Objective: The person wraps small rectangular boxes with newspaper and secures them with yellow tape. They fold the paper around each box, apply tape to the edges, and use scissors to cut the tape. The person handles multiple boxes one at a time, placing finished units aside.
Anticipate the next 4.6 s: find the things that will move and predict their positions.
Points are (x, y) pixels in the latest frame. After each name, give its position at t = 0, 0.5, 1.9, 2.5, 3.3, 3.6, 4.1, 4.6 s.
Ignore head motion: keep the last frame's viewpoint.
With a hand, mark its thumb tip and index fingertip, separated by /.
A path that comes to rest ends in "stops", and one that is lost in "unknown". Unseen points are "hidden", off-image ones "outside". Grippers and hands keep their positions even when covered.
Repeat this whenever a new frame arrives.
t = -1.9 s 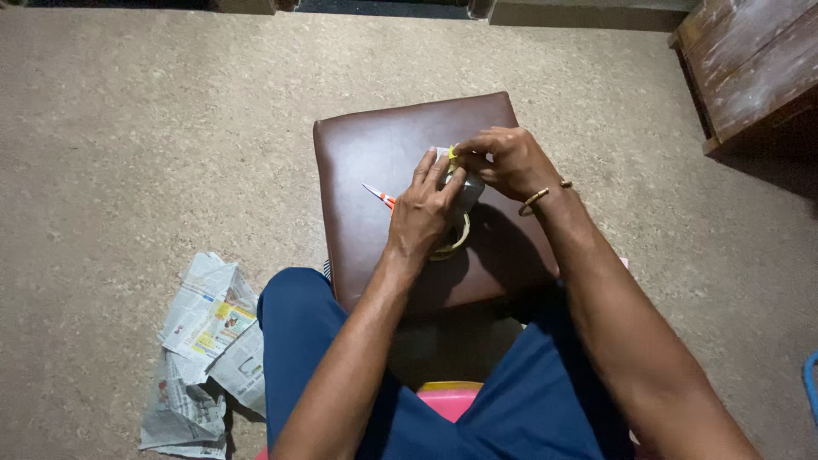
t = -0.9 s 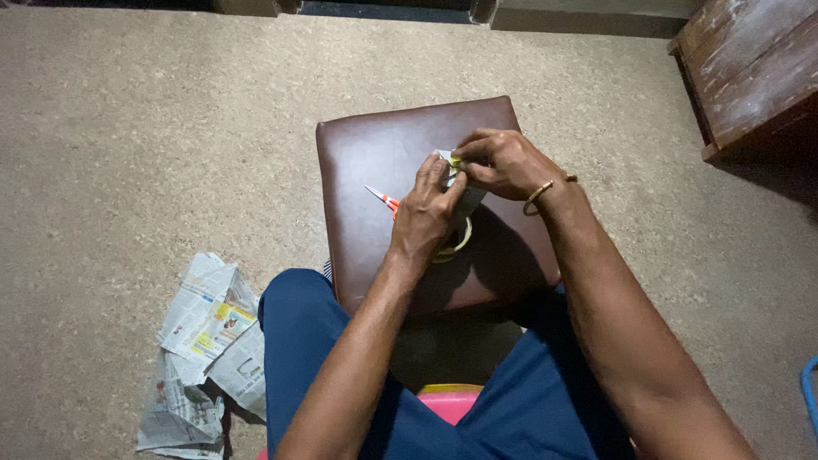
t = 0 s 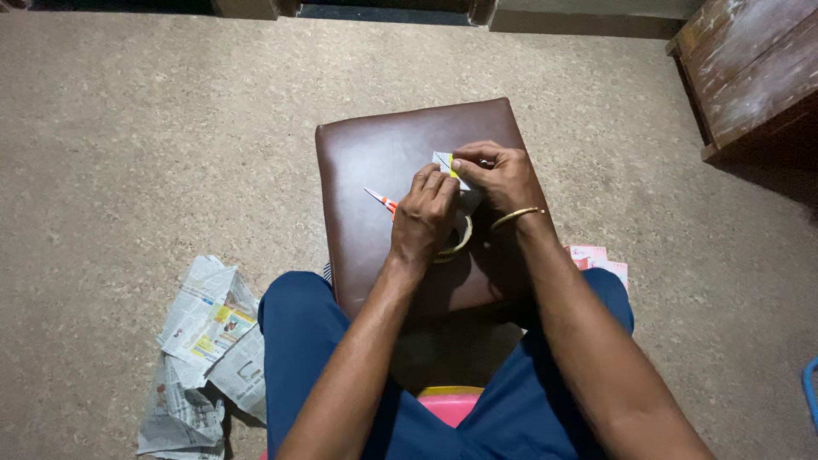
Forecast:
newspaper-wrapped box: (454, 179) (455, 179) (450, 161) (460, 152) (453, 194) (460, 193) (459, 204) (460, 194)
yellow tape roll: (454, 236) (454, 236) (454, 236) (454, 236) (388, 196) (384, 191) stops
left hand: (450, 198)/(453, 182) (451, 194)/(452, 180) (431, 166)/(417, 139) (461, 190)/(434, 167) (406, 216)/(374, 162) (422, 205)/(389, 164) (439, 199)/(424, 186) (431, 223)/(420, 193)
right hand: (456, 165)/(456, 154) (453, 167)/(453, 153) (469, 190)/(475, 161) (455, 185)/(482, 148) (473, 223)/(466, 185) (490, 220)/(482, 176) (482, 197)/(490, 188) (484, 211)/(492, 185)

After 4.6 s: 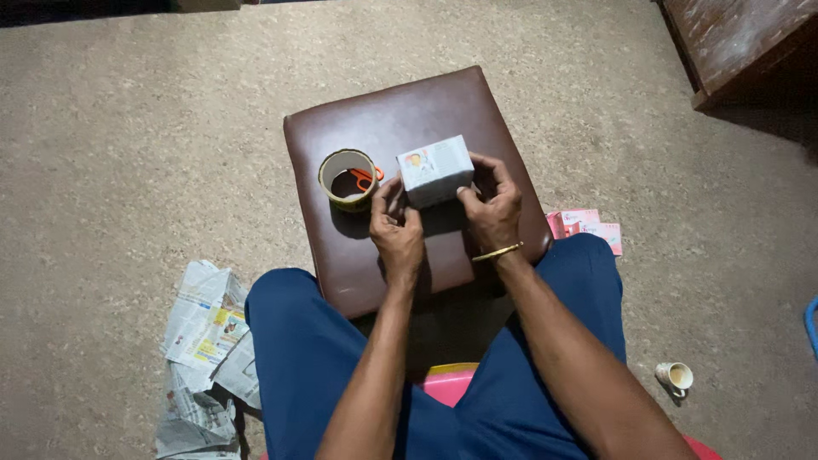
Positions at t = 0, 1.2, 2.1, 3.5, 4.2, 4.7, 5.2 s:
left hand: (410, 204)/(395, 176) (422, 181)/(397, 161) (419, 181)/(398, 172) (417, 168)/(401, 161) (418, 175)/(403, 172) (418, 176)/(403, 173) (416, 182)/(379, 151)
right hand: (461, 186)/(467, 159) (449, 175)/(462, 154) (460, 171)/(465, 158) stops

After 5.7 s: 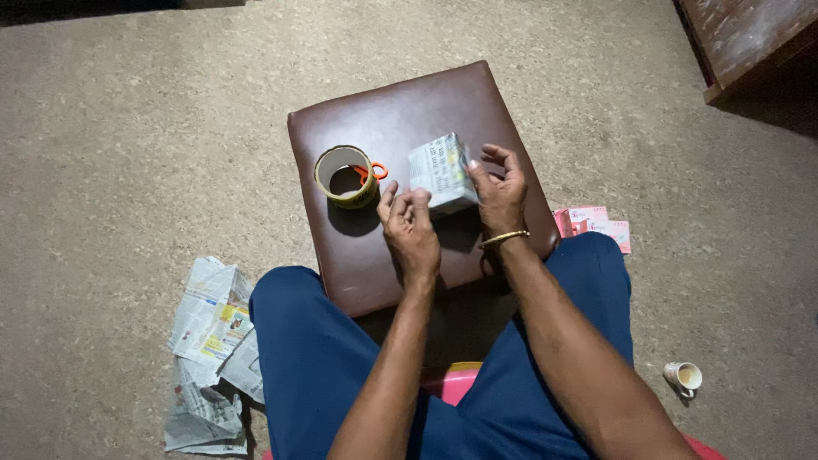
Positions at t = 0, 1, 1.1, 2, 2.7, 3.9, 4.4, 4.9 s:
newspaper-wrapped box: (442, 174) (445, 156) (450, 156) (443, 153) (439, 153) (448, 151) (442, 150) (437, 148)
left hand: (420, 188)/(424, 193) (421, 190)/(407, 150) (425, 193)/(412, 157) (422, 159)/(416, 154) (405, 184)/(402, 165) (417, 189)/(411, 177) (414, 189)/(406, 173) (427, 194)/(399, 155)
right hand: (475, 164)/(484, 150) (467, 181)/(470, 150) (473, 183)/(472, 152) (472, 178)/(473, 152) (472, 171)/(476, 142) (475, 170)/(488, 139) (474, 186)/(473, 159) (464, 183)/(468, 150)

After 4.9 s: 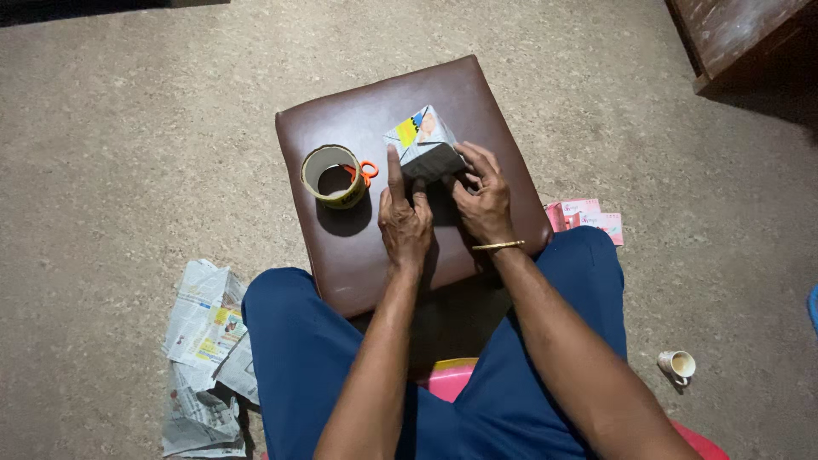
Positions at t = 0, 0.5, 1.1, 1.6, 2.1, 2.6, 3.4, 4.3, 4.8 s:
newspaper-wrapped box: (426, 143) (431, 141) (425, 141) (425, 145) (421, 139) (420, 137) (382, 99) (303, 126) (305, 126)
left hand: (418, 190)/(388, 151) (405, 182)/(399, 163) (407, 183)/(402, 182) (402, 176)/(397, 172) (397, 185)/(389, 160) (400, 186)/(389, 162) (389, 127)/(384, 111) (293, 162)/(283, 147) (294, 165)/(285, 149)
right hand: (453, 178)/(457, 145) (453, 169)/(486, 128) (445, 181)/(462, 138) (450, 170)/(460, 148) (446, 178)/(458, 142) (441, 170)/(441, 129) (407, 132)/(401, 97) (342, 143)/(330, 110) (344, 142)/(346, 130)

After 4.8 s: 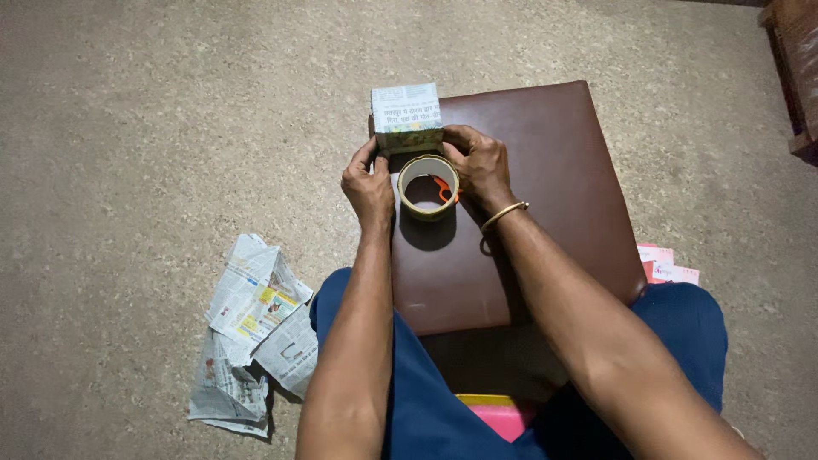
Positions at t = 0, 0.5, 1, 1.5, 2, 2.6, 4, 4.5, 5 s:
yellow tape roll: (428, 187) (428, 187) (434, 182) (432, 226) (428, 252) stops
left hand: (381, 155)/(374, 136) (384, 162)/(374, 148) (401, 208)/(399, 182) (392, 239)/(395, 227) (388, 224)/(389, 207) (332, 172)/(286, 109) (238, 349)/(230, 334) (257, 335)/(259, 334) (249, 331)/(250, 332)
right hand: (442, 141)/(445, 128) (459, 144)/(457, 127) (466, 184)/(460, 165) (466, 226)/(461, 211) (476, 214)/(471, 203) (392, 169)/(401, 121) (237, 340)/(236, 328) (278, 342)/(279, 336) (281, 338)/(278, 331)

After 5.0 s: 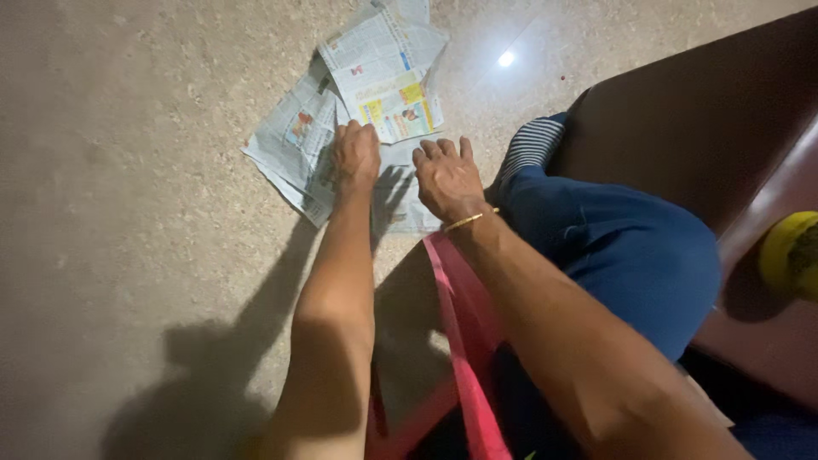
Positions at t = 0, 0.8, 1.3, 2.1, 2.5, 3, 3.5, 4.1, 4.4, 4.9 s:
newspaper sheet: (401, 189) (743, 187) outside outside outside outside outside outside stops
left hand: (374, 133)/(372, 134) (633, 156)/(656, 113) outside outside outside outside outside outside outside (789, 401)/outside
right hand: (425, 172)/(419, 160) outside outside outside outside outside outside outside outside outside

